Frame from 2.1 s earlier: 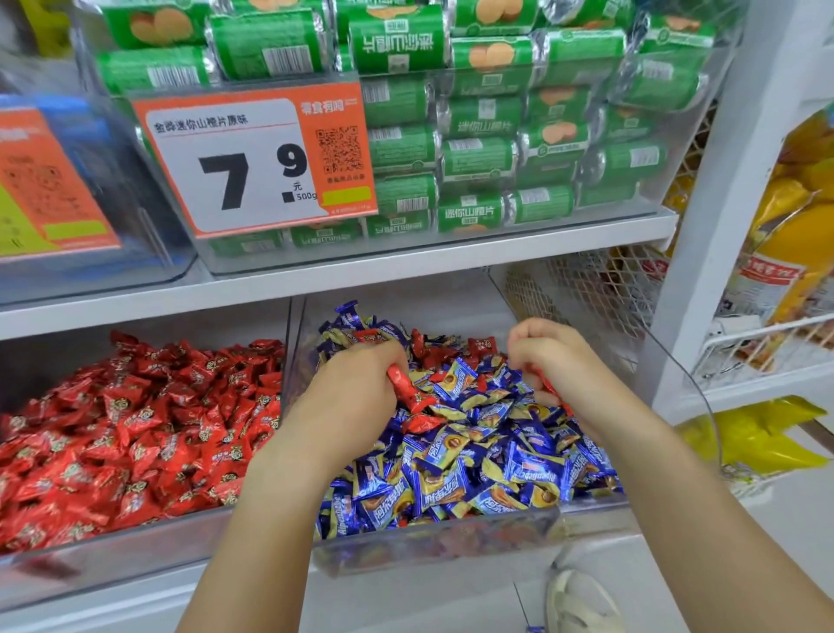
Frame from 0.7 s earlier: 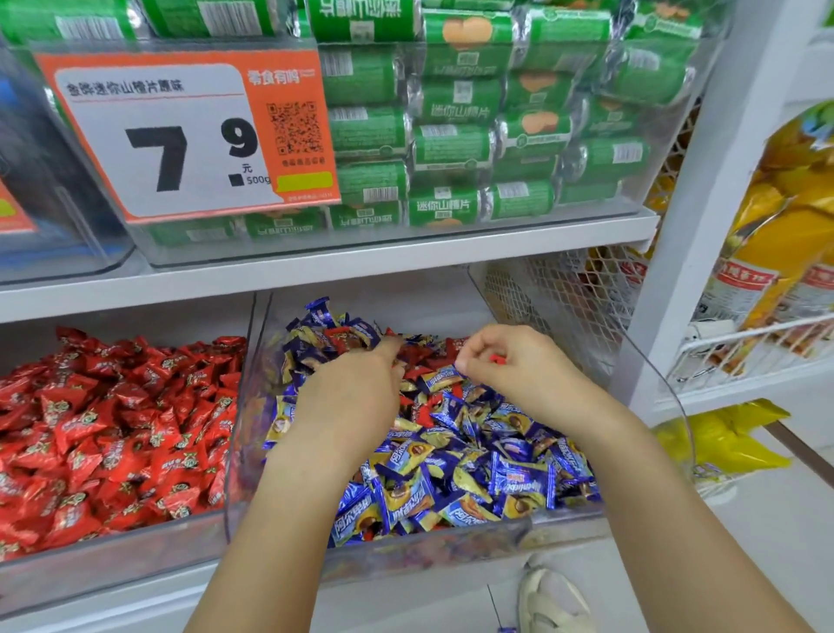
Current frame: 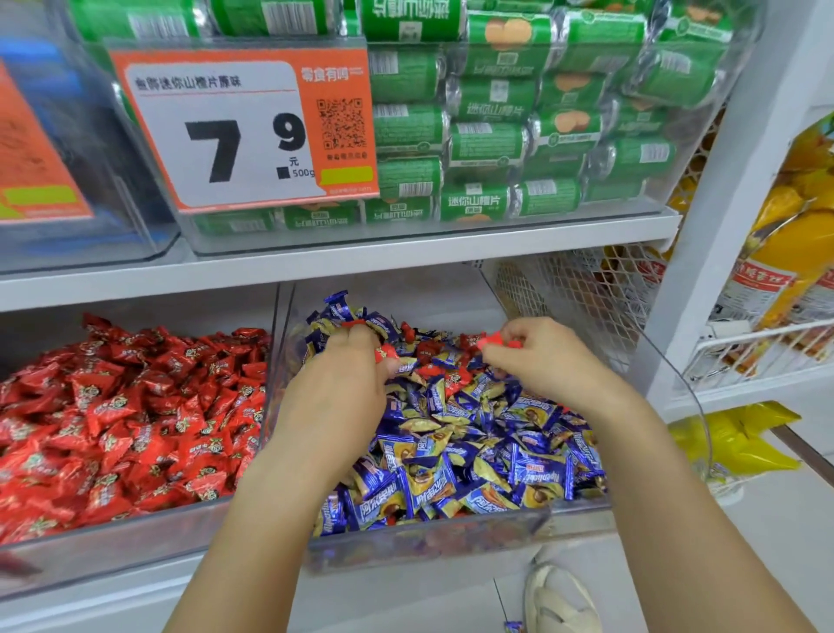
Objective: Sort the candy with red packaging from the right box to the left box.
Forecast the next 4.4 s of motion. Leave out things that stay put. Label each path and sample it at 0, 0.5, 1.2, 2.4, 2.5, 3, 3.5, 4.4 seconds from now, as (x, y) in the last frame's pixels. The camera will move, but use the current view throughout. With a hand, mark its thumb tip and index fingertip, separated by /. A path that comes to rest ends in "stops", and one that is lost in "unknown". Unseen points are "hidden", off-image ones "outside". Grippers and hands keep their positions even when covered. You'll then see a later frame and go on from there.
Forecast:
handful of red-wrapped candies: (386, 354) (390, 352) hidden (372, 349) (346, 355) (356, 372) (333, 371) hidden
handful of red-wrapped candies: (498, 342) (459, 385) (546, 348) (537, 334) (538, 338) (453, 365) (460, 334) hidden
left hand: (395, 346)/(373, 335) (400, 342)/(386, 332) (429, 336)/(395, 354) (390, 354)/(397, 351) (375, 357)/(368, 359) (385, 363)/(369, 367) (374, 366)/(358, 367) outside/(40, 333)
right hand: (480, 345)/(496, 362) (442, 393)/(437, 363) (543, 354)/(527, 341) (498, 336)/(542, 360) (508, 340)/(539, 365) (457, 378)/(431, 339) (439, 341)/(439, 338) (101, 389)/(146, 360)

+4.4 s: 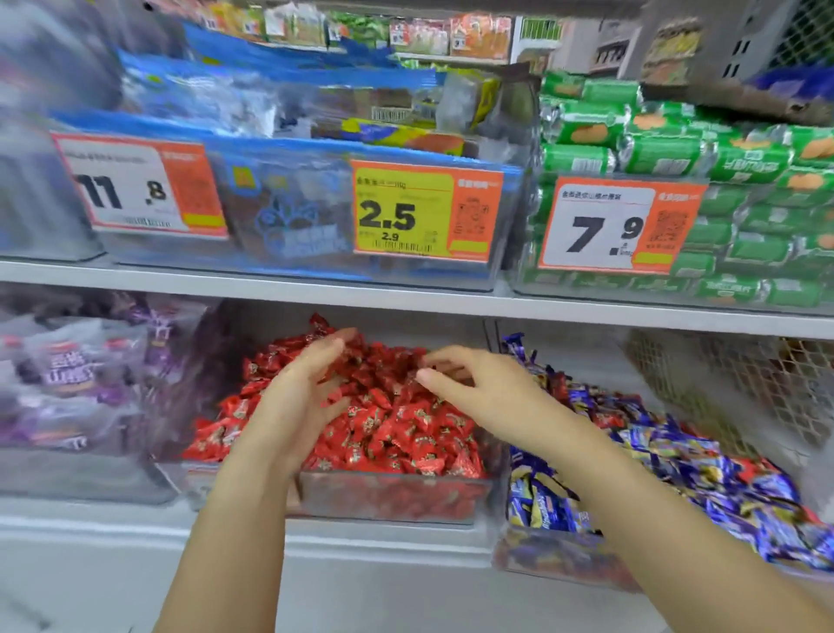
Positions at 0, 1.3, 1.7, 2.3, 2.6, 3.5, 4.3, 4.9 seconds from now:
handful of red-wrapped candies: hidden hidden hidden (607, 491) (607, 491) (608, 467) (621, 422) (627, 397)
handful of red-wrapped candies: hidden hidden hidden (636, 448) (631, 445) (682, 430) (757, 471) (767, 439)
left hand: (342, 343)/(362, 327) (505, 391)/(492, 355) (511, 389)/(493, 348) (588, 411)/(614, 376) (582, 432)/(593, 398) (626, 466)/(604, 465) (621, 391)/(613, 397) (640, 419)/(639, 407)
right hand: (416, 374)/(417, 360) (561, 344)/(554, 353) (580, 368)/(541, 380) (671, 423)/(651, 405) (626, 451)/(601, 424) (638, 417)/(651, 432) (738, 471)/(729, 457) (739, 437)/(728, 427)

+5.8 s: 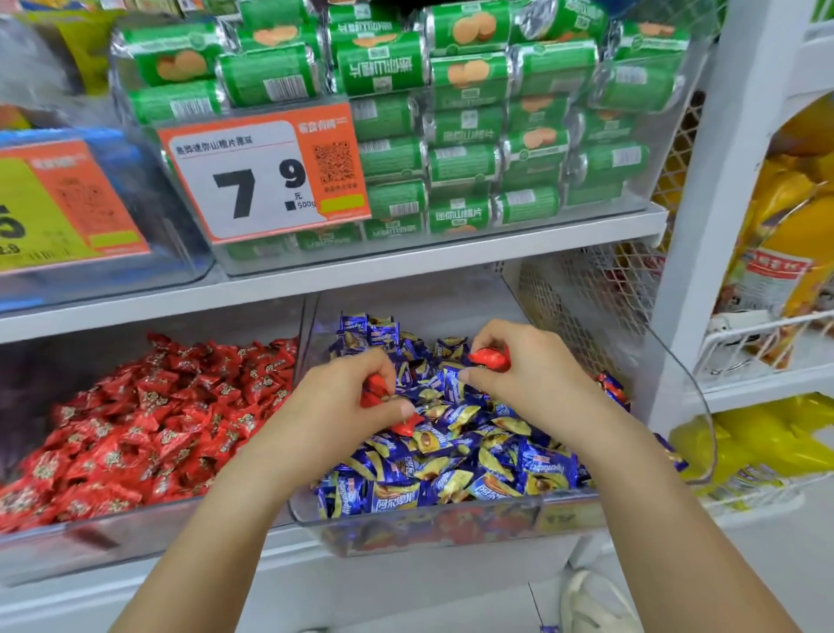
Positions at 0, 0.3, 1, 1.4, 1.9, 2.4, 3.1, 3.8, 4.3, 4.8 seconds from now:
clear plastic bin of blue candies: (489, 420) (489, 420) (489, 420) (489, 420) (489, 420) (489, 420) (489, 420) (485, 423) (474, 419) (468, 412)
handful of red-wrapped candies: (378, 390) (401, 412) (373, 354) (329, 374) (309, 373) hidden hidden hidden hidden hidden
handful of red-wrapped candies: (489, 359) (551, 336) (599, 314) (565, 322) (515, 333) (155, 407) hidden hidden hidden hidden
left hand: (414, 400)/(393, 393) (429, 410)/(413, 405) (390, 352)/(393, 347) (349, 374)/(351, 370) (336, 368)/(339, 369) (132, 374)/(142, 381) (506, 403)/(535, 398) (541, 411)/(556, 400) (531, 391)/(532, 367) (526, 420)/(536, 369)
right hand: (458, 365)/(469, 357) (528, 332)/(520, 340) (581, 299)/(562, 297) (575, 387)/(591, 393) (500, 323)/(497, 334) (128, 413)/(151, 387) (701, 391)/(719, 392) (682, 395)/(671, 422) stops

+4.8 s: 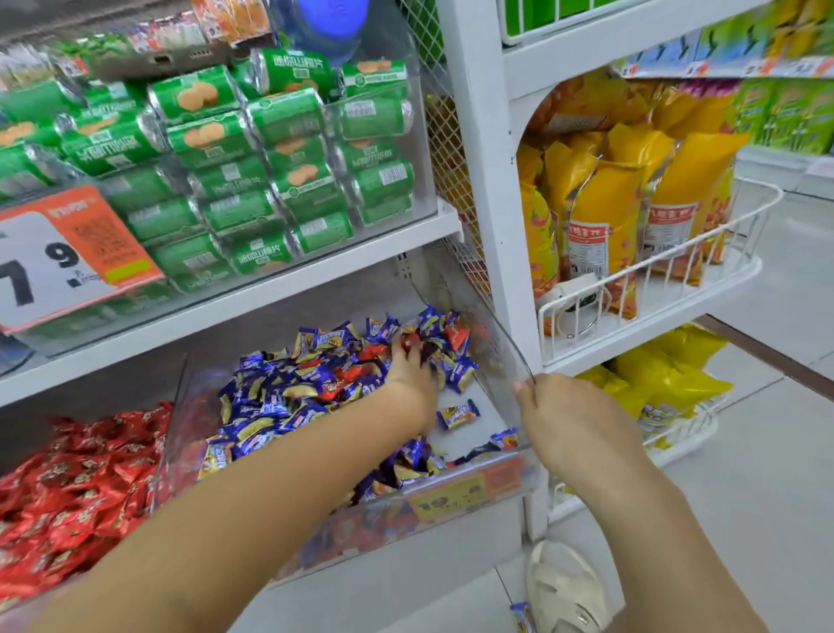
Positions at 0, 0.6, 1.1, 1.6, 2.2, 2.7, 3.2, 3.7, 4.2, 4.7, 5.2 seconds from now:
handful of red-wrapped candies: hidden hidden (180, 419) (180, 419) (165, 401) (234, 424) (192, 418) (210, 403) (277, 393) (227, 389) (173, 384)
handful of red-wrapped candies: hidden hidden (361, 450) (342, 411) (364, 427) (371, 431) (433, 422) (415, 432) (428, 377) (413, 398) (383, 366)
left hand: (432, 416)/(437, 365) (335, 411)/(319, 359) (220, 404)/(245, 383) (278, 406)/(284, 361) (244, 380)/(271, 363) (314, 409)/(322, 394) (293, 392)/(296, 381) (292, 385)/(290, 382) (345, 379)/(345, 346) (327, 388)/(339, 388) (258, 368)/(245, 378)
right hand: (521, 370)/(529, 392) (522, 370)/(531, 392) (380, 409)/(381, 392) (332, 419)/(313, 371) (371, 420)/(331, 406) (356, 440)/(339, 418) (441, 418)/(422, 432) (405, 457)/(414, 439) (415, 384)/(429, 362) (419, 406)/(392, 375) (367, 373)/(391, 377)

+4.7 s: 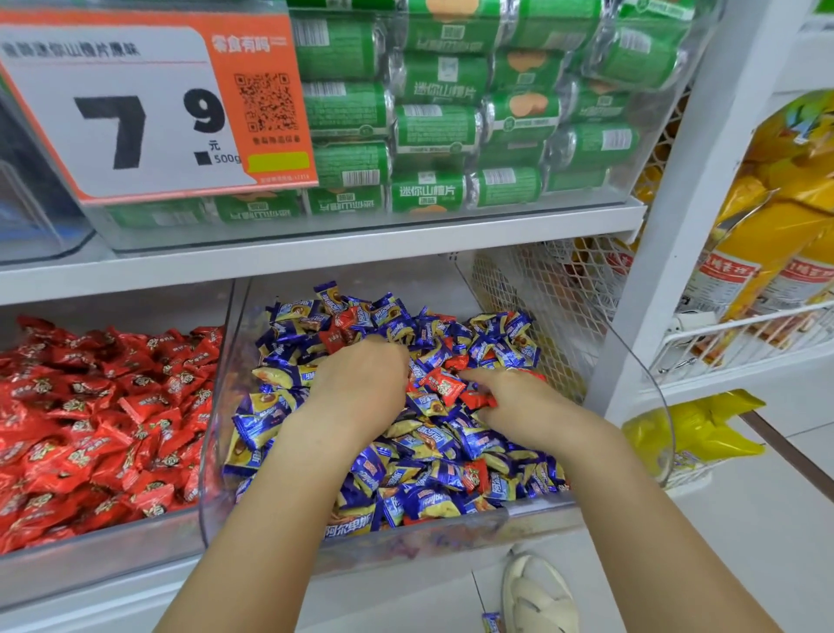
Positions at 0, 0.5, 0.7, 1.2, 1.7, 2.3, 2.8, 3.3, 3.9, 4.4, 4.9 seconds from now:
handful of red-wrapped candies: (361, 355) (302, 333) (323, 344) (365, 365) (309, 334) outside outside hidden hidden hidden hidden
handful of red-wrapped candies: (480, 397) (469, 356) (454, 371) (458, 386) (450, 339) (369, 347) (106, 391) hidden hidden hidden hidden
red-wrapped candy: hidden hidden hidden hidden hidden hidden hidden (255, 430) (267, 462) (270, 445) hidden
left hand: (391, 365)/(401, 367) (330, 325)/(309, 332) (336, 342)/(310, 325) (378, 371)/(364, 336) (343, 320)/(349, 313) (150, 362)/(152, 367) (35, 363)/(59, 390) (90, 351)/(115, 339) (234, 444)/(250, 401) (291, 474)/(279, 444) (156, 382)/(135, 375)
right hand: (484, 407)/(453, 365) (443, 360)/(472, 371) (447, 366)/(438, 359) (446, 401)/(449, 386) (414, 335)/(438, 354) (362, 355)/(369, 361) (64, 394)/(93, 352) (216, 313)/(214, 317) (258, 475)/(269, 419) (438, 410)/(435, 400) (440, 417)/(434, 408)

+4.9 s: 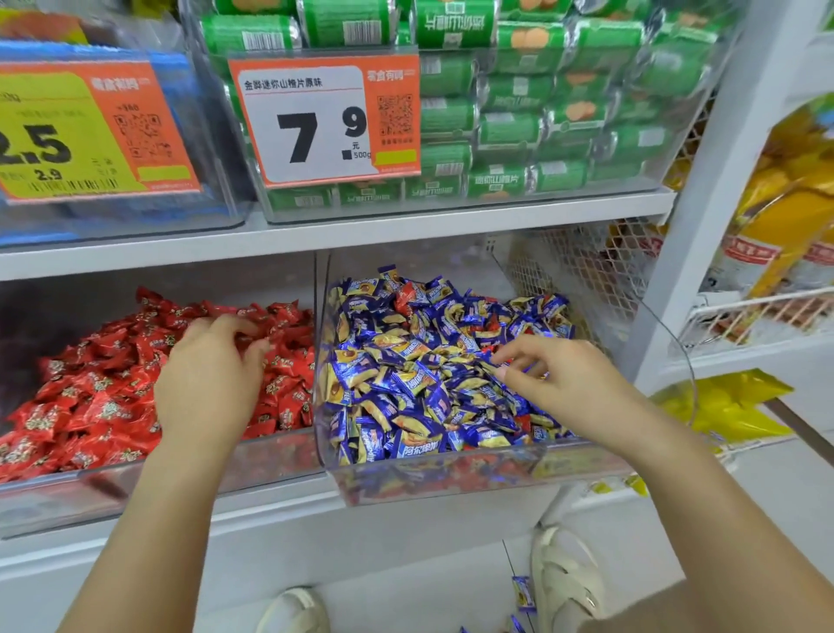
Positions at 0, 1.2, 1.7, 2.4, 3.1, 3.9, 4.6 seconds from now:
red-wrapped candy: hidden hidden hidden hidden (382, 367) (387, 329) (384, 327)
handful of red-wrapped candies: hidden hidden hidden hidden (539, 404) (539, 404) (564, 376)
handful of blue-wrapped candies: (443, 320) (477, 320) (483, 302) (447, 339) hidden hidden hidden
left hand: (266, 336)/(248, 331) (486, 268)/(443, 280) (497, 249)/(481, 267) (459, 362)/(436, 316) (387, 315)/(407, 297) (366, 337)/(398, 324) (394, 320)/(404, 310)
right hand: (494, 369)/(488, 364) (521, 297)/(517, 319) (492, 254)/(468, 292) (458, 349)/(453, 315) (571, 363)/(516, 324) (544, 372)/(553, 392) (547, 383)/(571, 376)

